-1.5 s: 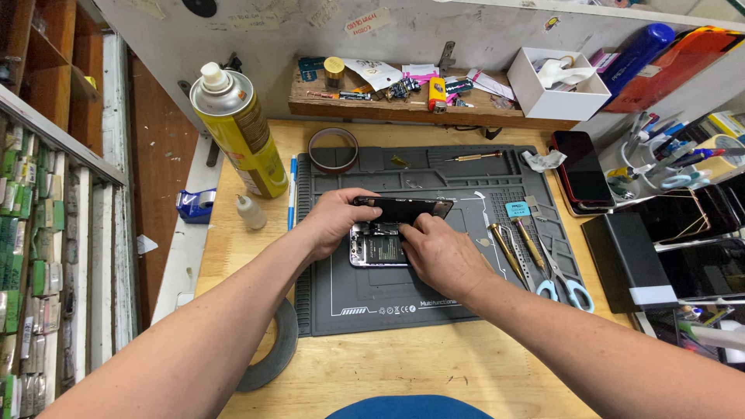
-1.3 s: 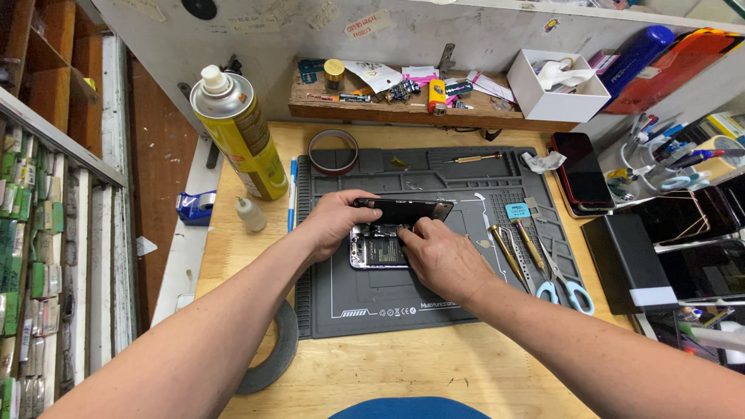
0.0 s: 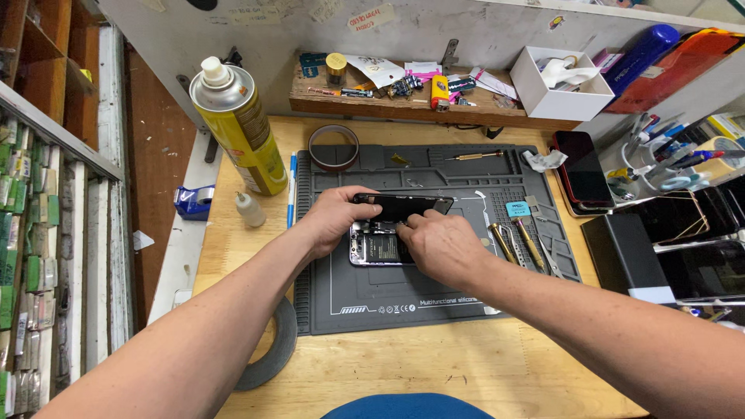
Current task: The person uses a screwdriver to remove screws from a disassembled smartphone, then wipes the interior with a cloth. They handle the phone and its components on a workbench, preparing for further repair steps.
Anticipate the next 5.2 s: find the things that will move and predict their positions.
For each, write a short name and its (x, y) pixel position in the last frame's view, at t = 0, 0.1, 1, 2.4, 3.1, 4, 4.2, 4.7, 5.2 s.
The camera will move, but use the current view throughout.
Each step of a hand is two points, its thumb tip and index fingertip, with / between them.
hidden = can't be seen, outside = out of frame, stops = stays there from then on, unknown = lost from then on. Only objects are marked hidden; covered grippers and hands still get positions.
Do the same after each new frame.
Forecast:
left hand: (379, 210)/(384, 200) (378, 210)/(383, 200) (378, 210)/(383, 199) (372, 218)/(369, 195) (377, 217)/(365, 181) (377, 223)/(364, 177) (379, 224)/(364, 175) (377, 229)/(364, 170) (375, 228)/(362, 168)
right hand: (415, 243)/(408, 235) (413, 241)/(409, 238) (405, 258)/(406, 234) (411, 254)/(407, 226) (397, 258)/(393, 241) (401, 250)/(399, 236) stops

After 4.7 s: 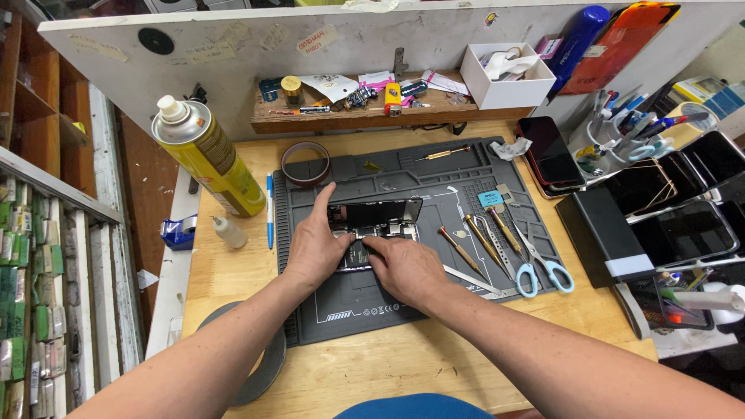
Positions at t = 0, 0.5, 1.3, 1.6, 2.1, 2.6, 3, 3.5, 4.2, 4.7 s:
left hand: (352, 236)/(331, 181) (350, 236)/(329, 180) (350, 235)/(327, 180) (350, 236)/(328, 180) (348, 234)/(327, 180) (350, 235)/(329, 181) (354, 213)/(346, 203) (335, 181)/(352, 199) (344, 185)/(354, 202) (339, 186)/(340, 197)
right hand: (372, 258)/(368, 242) (374, 254)/(371, 238) (370, 253)/(367, 238) (372, 252)/(367, 241) (368, 255)/(371, 254) (370, 255)/(369, 246) (366, 257)/(367, 241) (359, 262)/(361, 235) (358, 262)/(361, 244) (400, 264)/(398, 250)

